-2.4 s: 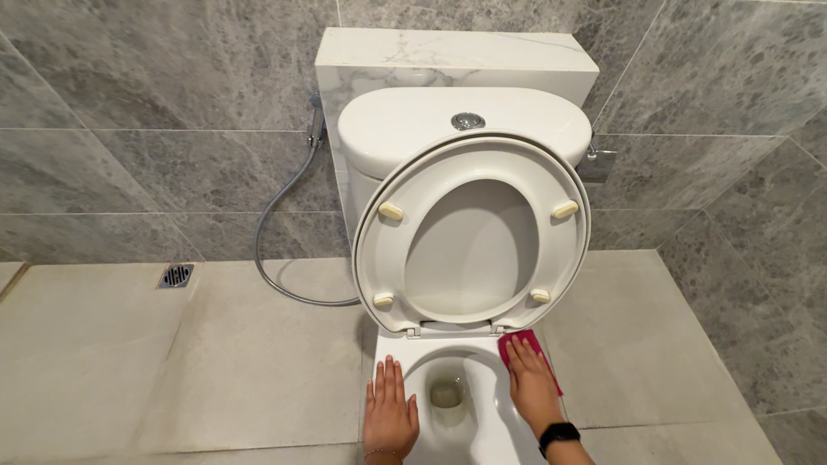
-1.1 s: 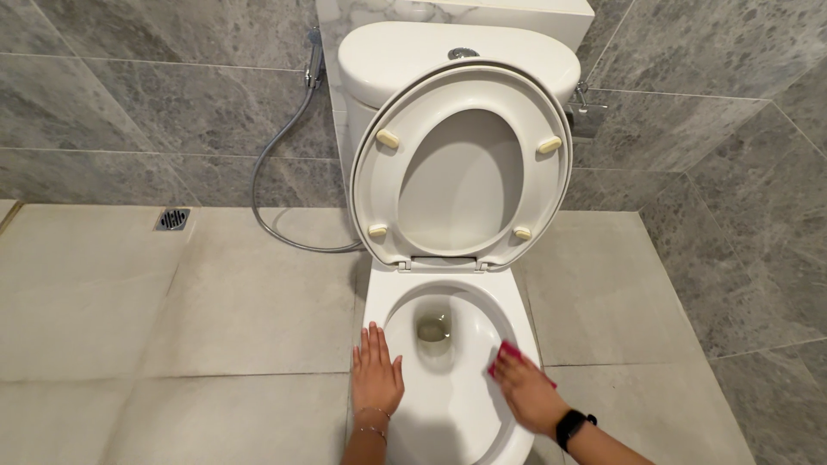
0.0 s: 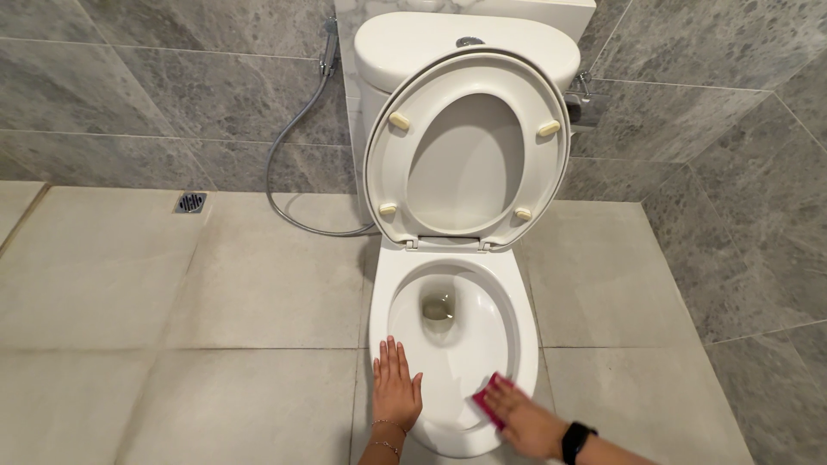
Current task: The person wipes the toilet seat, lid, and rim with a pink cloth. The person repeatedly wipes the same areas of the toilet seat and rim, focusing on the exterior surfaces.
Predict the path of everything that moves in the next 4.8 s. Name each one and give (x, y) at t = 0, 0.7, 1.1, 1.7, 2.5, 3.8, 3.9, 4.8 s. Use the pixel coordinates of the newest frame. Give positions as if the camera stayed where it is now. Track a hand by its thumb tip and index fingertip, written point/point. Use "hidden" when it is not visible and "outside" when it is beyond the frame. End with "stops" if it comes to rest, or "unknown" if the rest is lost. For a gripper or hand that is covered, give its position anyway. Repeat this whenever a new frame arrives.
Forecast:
pink cloth: (492, 399) (420, 426) (411, 413) (419, 430) (412, 405) (412, 303) (412, 295) (432, 280)
left hand: (417, 373)/(396, 344) (409, 383)/(395, 347) (400, 399)/(391, 344) (396, 398)/(392, 346) (382, 388)/(392, 346) (412, 294)/(400, 268) stops
right hand: (507, 429)/(487, 393) (423, 430)/(431, 409) (415, 428)/(427, 406) (418, 435)/(430, 422) (409, 396)/(410, 392) (389, 322)/(391, 299) (390, 316)/(394, 294) (399, 289)/(398, 281)

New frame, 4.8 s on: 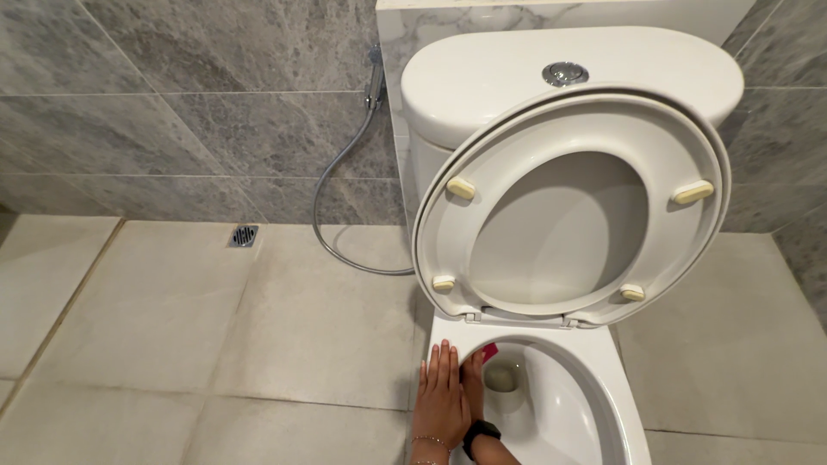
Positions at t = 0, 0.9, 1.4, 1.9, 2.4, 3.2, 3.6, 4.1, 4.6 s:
right hand: (447, 364)/(446, 349) (443, 383)/(447, 358) (438, 389)/(443, 358) (469, 357)/(480, 335) (452, 366)/(458, 342) (453, 360)/(455, 338) (455, 355)/(461, 336) (463, 349)/(468, 334) (455, 363)/(458, 341)

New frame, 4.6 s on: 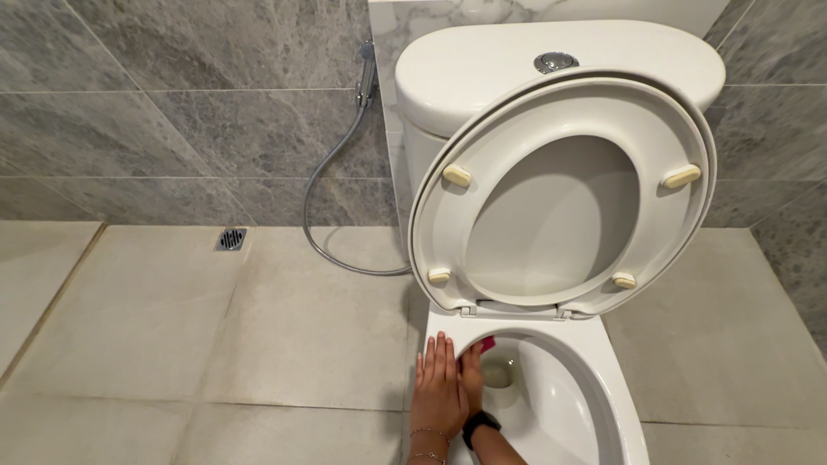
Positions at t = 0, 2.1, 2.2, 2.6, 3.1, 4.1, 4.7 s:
pink cloth: (486, 344) hidden hidden outside outside outside (550, 424)
left hand: (456, 378)/(445, 339) (466, 402)/(440, 368) (473, 419)/(446, 383) outside/(462, 440) outside/(464, 445) outside outside

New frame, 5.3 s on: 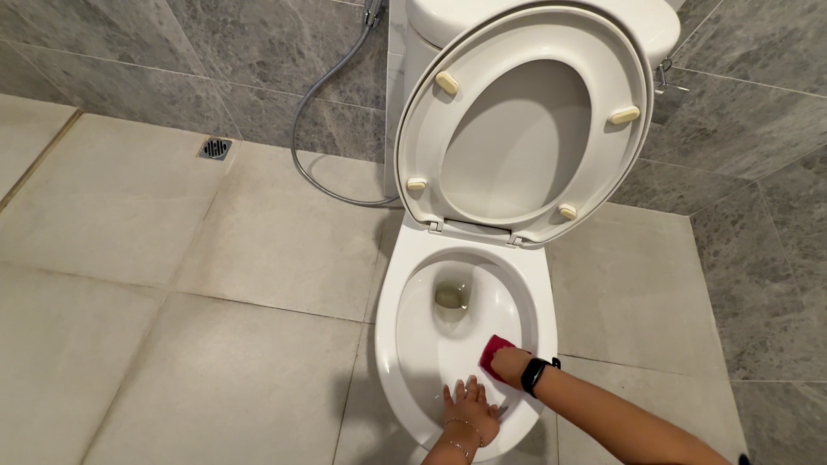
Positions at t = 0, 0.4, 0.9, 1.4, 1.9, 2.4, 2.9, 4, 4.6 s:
pink cloth: (498, 355) (505, 296) (501, 288) (502, 288) (513, 279) (532, 264) (525, 198) (522, 118) (537, 117)
left hand: (492, 407)/(479, 384) (495, 412)/(483, 393) (496, 412)/(483, 393) (495, 409)/(483, 391) (468, 345)/(458, 308) (491, 294)/(482, 256) (480, 234)/(474, 189) (477, 135)/(516, 61) (483, 205)/(476, 144)
right hand: (503, 368)/(503, 364) (514, 320)/(510, 308) (508, 315)/(506, 306) (505, 306)/(501, 291) (504, 345)/(503, 343) (529, 278)/(529, 259) (524, 216)/(528, 186) (516, 140)/(525, 106) (529, 149)/(522, 111)

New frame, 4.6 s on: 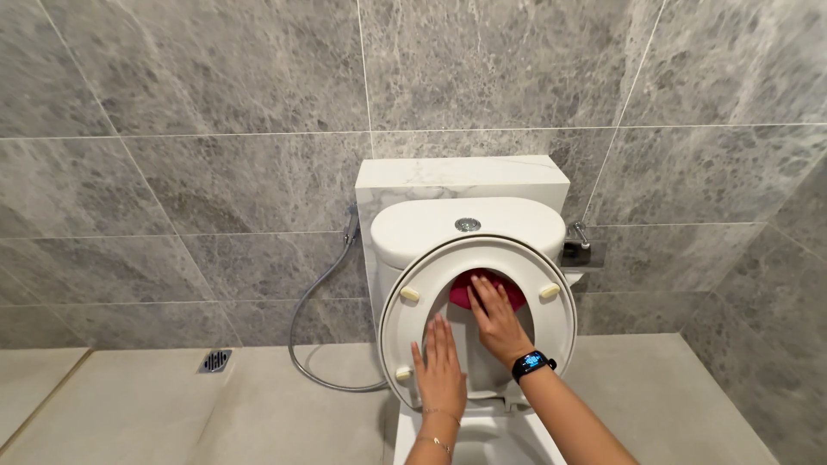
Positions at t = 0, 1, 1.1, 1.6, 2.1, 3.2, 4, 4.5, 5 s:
pink cloth: (486, 292) (474, 297) (466, 318) (470, 313) (465, 320) (479, 299) (473, 284) (501, 266) (508, 273)
left hand: (465, 374)/(443, 322) (478, 395)/(443, 344) (476, 396)/(443, 345) (447, 355)/(442, 318) (418, 340)/(429, 284) (421, 334)/(428, 287) (420, 329)/(427, 284) stops
right hand: (488, 317)/(472, 291) (475, 327)/(454, 304) (469, 339)/(449, 320) (472, 334)/(451, 314) (466, 346)/(445, 324) (482, 326)/(460, 304) (477, 301)/(460, 283) (498, 296)/(488, 261) (499, 295)/(504, 259)

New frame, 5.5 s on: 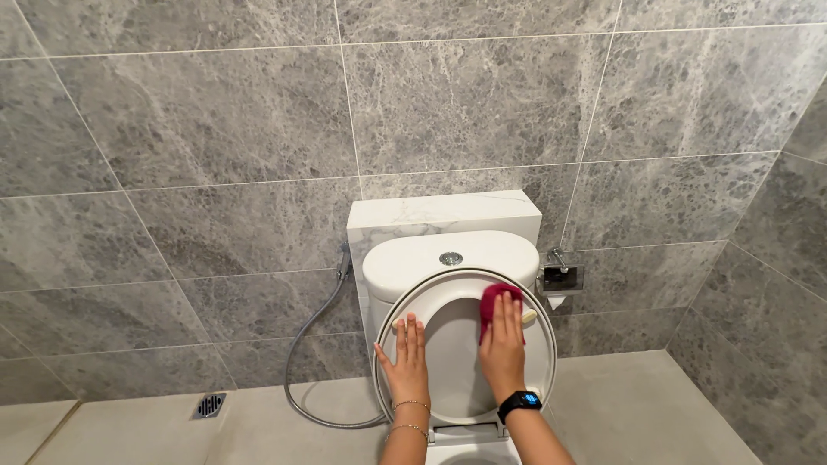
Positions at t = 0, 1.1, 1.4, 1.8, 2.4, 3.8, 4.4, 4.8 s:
pink cloth: (499, 307) (479, 295) (485, 300) (494, 309) (529, 337) (535, 364) (533, 412) (452, 458)
left hand: (412, 361)/(416, 321) (413, 364)/(416, 322) (413, 363)/(415, 322) (411, 366)/(416, 322) (412, 370)/(417, 323) (412, 371)/(420, 324) (435, 462)/(412, 420) outside
right hand: (487, 326)/(493, 293) (462, 318)/(475, 288) (477, 323)/(479, 289) (495, 338)/(491, 306) (524, 365)/(524, 340) (529, 382)/(528, 357) (532, 436)/(527, 409) outside/(450, 461)

